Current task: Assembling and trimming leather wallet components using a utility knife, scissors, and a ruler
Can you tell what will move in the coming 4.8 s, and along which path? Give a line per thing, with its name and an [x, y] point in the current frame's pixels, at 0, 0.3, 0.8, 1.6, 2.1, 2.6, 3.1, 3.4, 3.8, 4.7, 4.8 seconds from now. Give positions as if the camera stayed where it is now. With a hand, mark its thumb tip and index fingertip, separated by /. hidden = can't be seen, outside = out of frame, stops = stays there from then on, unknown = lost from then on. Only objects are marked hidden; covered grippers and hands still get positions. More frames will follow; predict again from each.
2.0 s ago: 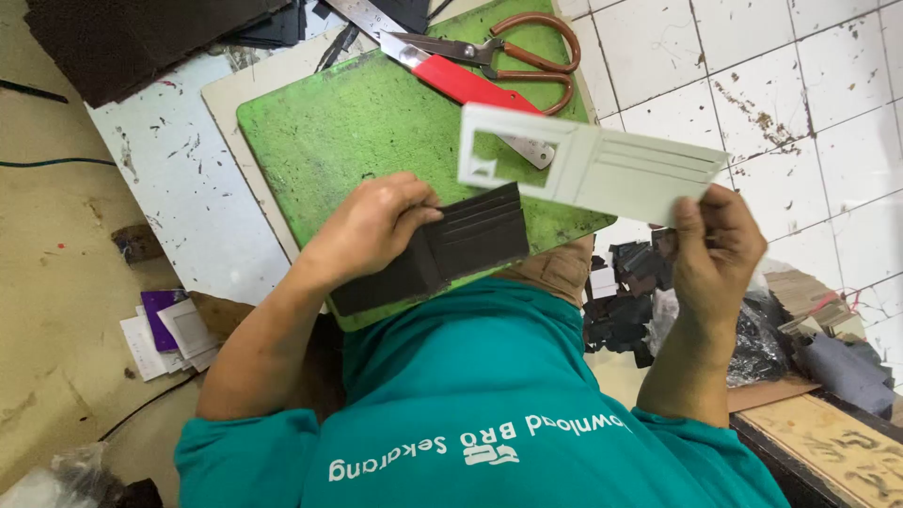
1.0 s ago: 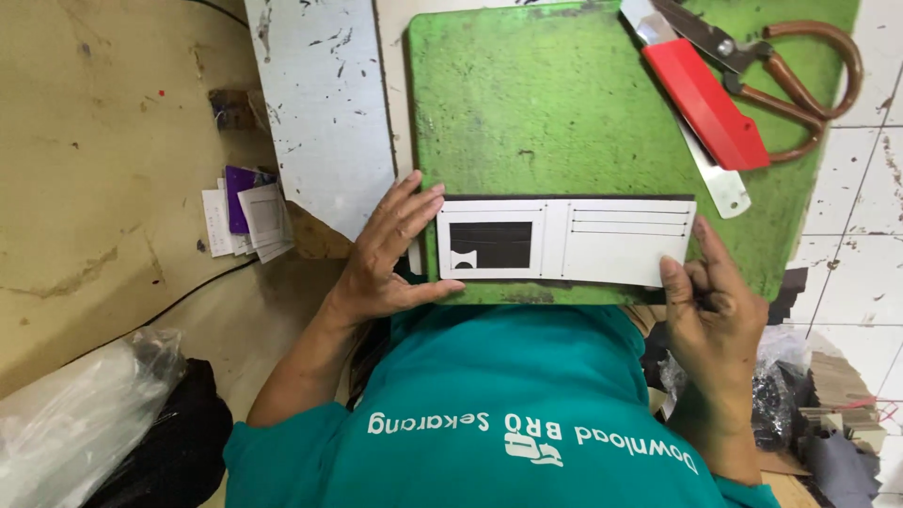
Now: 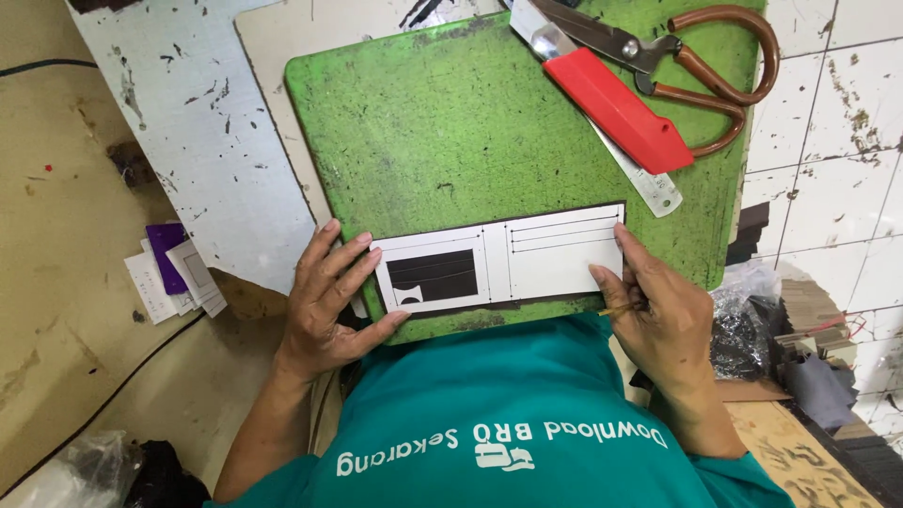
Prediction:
left hand: [406, 312]/[381, 256] [409, 314]/[381, 257] [407, 316]/[379, 260] [406, 317]/[376, 266] [406, 319]/[375, 266] [401, 322]/[371, 274] [401, 314]/[377, 269] [409, 313]/[389, 267] [408, 312]/[388, 265] [400, 290]/[499, 272] [438, 293]/[508, 273]

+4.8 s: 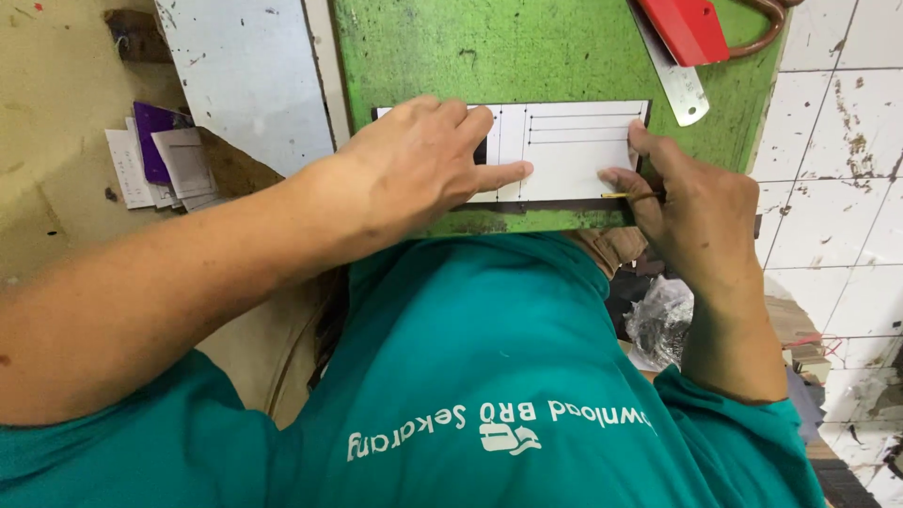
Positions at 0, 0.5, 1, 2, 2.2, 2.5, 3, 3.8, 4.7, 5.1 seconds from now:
thin gold marking pen: [629, 195] [643, 188] [487, 242] [506, 242] [516, 233] [558, 232] [598, 231] [704, 229] [708, 227] [715, 182]
left hand: [454, 173]/[530, 162] [459, 178]/[537, 173] [475, 206]/[533, 187] [475, 205]/[536, 187] [470, 191]/[531, 182] [462, 189]/[534, 181] [478, 190]/[522, 165] [516, 158]/[603, 197] [537, 156]/[623, 192] [539, 152]/[625, 196]
right hand: [612, 174]/[635, 131] [665, 187]/[628, 185] [448, 234]/[445, 238] [478, 228]/[466, 229] [506, 231]/[496, 229] [544, 230]/[536, 228] [584, 225]/[575, 225] [680, 223]/[747, 223] [691, 218]/[695, 205] [695, 176]/[701, 163]

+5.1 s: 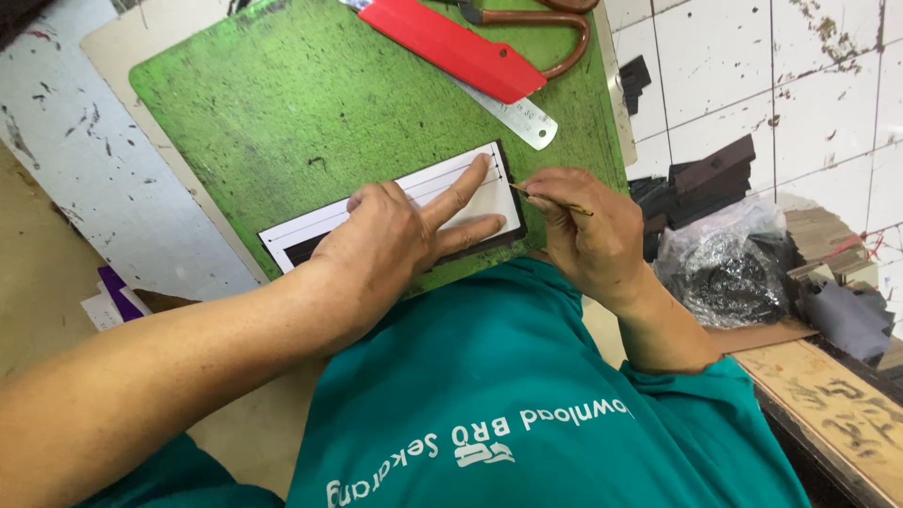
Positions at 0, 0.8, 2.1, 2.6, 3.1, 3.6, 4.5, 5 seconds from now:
thin gold marking pen: [556, 200] [534, 167] [506, 214] [504, 217] [470, 208] hidden hidden hidden
left hand: [403, 215]/[504, 223] [403, 213]/[504, 221] [405, 228]/[493, 217] [317, 292]/[360, 231] [432, 266]/[368, 223] [399, 244]/[365, 201] [416, 254]/[410, 222] [386, 252]/[391, 251]
right hand: [538, 199]/[534, 188] [516, 162]/[512, 152] [516, 218]/[495, 182] [509, 213]/[492, 189] [482, 201]/[482, 210] [224, 390]/[249, 360] [257, 337]/[264, 320] [221, 311]/[240, 298]

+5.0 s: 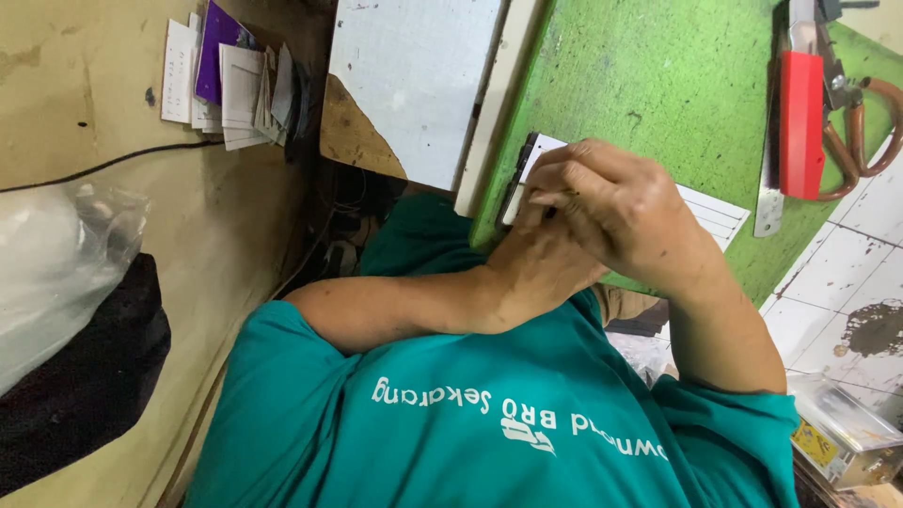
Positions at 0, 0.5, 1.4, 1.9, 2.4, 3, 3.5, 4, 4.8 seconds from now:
white paper wallet template: [689, 226] [689, 226] [689, 226] [608, 222] [426, 32] [438, 18] stops
dark leather wallet panel: [624, 212] [624, 212] [624, 212] [624, 212] [624, 212] [628, 225] [545, 187] [544, 172] [608, 183]
red utility knife: [801, 113] [801, 113] [801, 113] [801, 113] [796, 26] [756, 109] [717, 169] [712, 166] [595, 278]
steel ruler: [770, 183] [770, 183] [770, 183] [770, 183] [770, 183] [770, 183] [770, 183] [789, 46] [725, 132]
thin gold marking pen: hidden hidden [712, 53] outside outside stops
left hand: [590, 226]/[582, 225] [612, 260]/[641, 195] [595, 256]/[643, 179] [562, 221]/[584, 184] [381, 68]/[361, 31] [618, 238]/[652, 164] [526, 155]/[516, 143] [523, 108]/[521, 103] [630, 165]/[662, 102]
right hand: [550, 190]/[551, 187] [565, 147]/[567, 149] [710, 101]/[704, 82] outside [799, 47]/outside [754, 166]/[821, 151] [747, 206]/[776, 196] [753, 222]/[785, 176] [635, 307]/[680, 273]

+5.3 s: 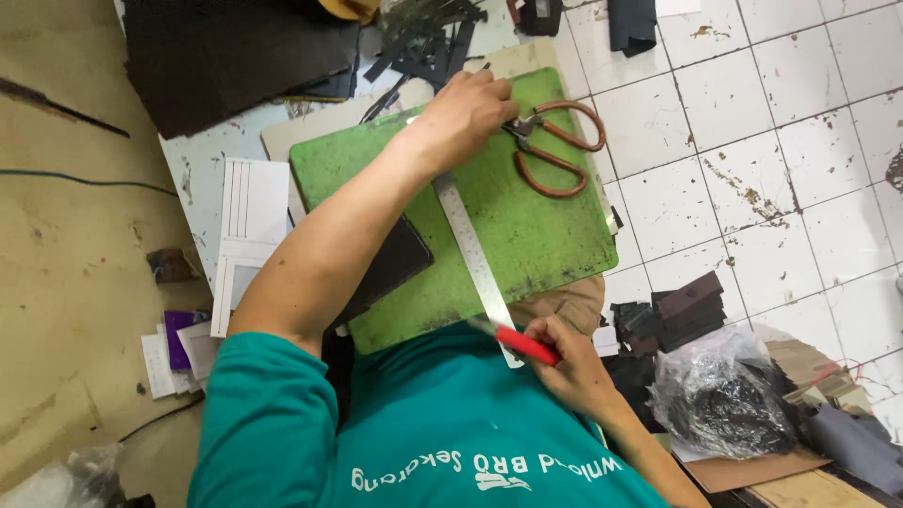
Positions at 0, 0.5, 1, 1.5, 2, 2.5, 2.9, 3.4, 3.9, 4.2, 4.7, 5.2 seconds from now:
dark leather wallet panel: [374, 271] [374, 271] [329, 284] [340, 287] stops
red utility knife: [522, 343] [499, 325] [460, 356] [454, 352] [453, 350] [450, 345] [446, 346] [447, 344] [476, 260] [424, 234] [412, 229] [469, 295]
steel ruler: [468, 246] [457, 227] [396, 242] [396, 239] [398, 239] [398, 238] [396, 238] [397, 240] [413, 254] stops
left hand: [496, 121]/[510, 121] [373, 221]/[360, 170] [403, 274]/[379, 224] [412, 265]/[388, 217] [413, 268]/[390, 218] [414, 268]/[390, 216] [421, 268]/[389, 214] [423, 267]/[390, 213] stops
right hand: [526, 355]/[526, 348] [497, 334]/[497, 287] [469, 355]/[458, 313] [461, 349]/[451, 307] [464, 348]/[453, 303] [459, 346]/[451, 301] [456, 347]/[450, 301] [456, 344]/[448, 298] [481, 292]/[476, 245] [435, 270]/[426, 224] [432, 272]/[414, 222] [496, 348]/[477, 289]

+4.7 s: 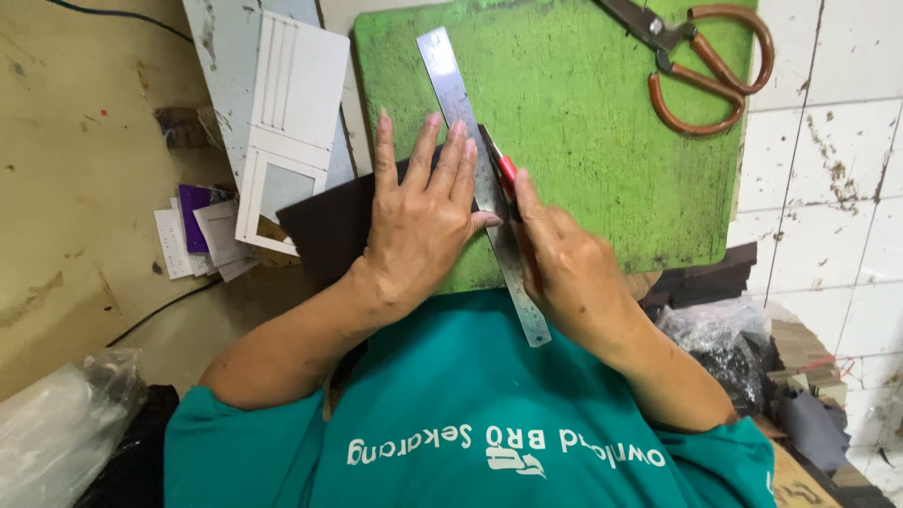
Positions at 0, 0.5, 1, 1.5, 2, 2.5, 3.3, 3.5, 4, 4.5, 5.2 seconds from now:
dark leather wallet panel: [385, 207] [385, 207] [385, 207] [385, 207] [385, 207] [385, 207] [385, 207] [392, 199] [409, 218] [403, 218] [431, 219]
brown-handled scissors: [665, 38] [665, 38] [665, 38] [665, 38] [665, 38] [665, 38] [665, 38] [665, 38] [665, 38] [671, 98] [545, 287]
red utility knife: [506, 172] [552, 266] [509, 176] [566, 261] [507, 181] [553, 236] [546, 292] [550, 277] [593, 222] stops
steel ruler: [487, 190] [487, 190] [487, 190] [487, 190] [487, 190] [487, 190] [492, 212] [488, 181] [568, 151] stops
left hand: [502, 218]/[477, 146] [509, 217]/[478, 142] [498, 222]/[477, 146] [508, 220]/[480, 142] [502, 223]/[476, 150] [508, 222]/[475, 153] [497, 224]/[471, 155] [459, 225]/[428, 138] [430, 233]/[421, 198] [415, 246]/[428, 157] [446, 258]/[471, 169]
right hand: [520, 235]/[518, 170] [568, 335]/[574, 273] [521, 245]/[522, 176] [574, 325]/[588, 268] [515, 243]/[514, 181] [558, 287]/[562, 232] [510, 321]/[545, 265] [538, 289]/[558, 251] [615, 175]/[644, 123] [651, 172]/[663, 139] [564, 363]/[520, 305]

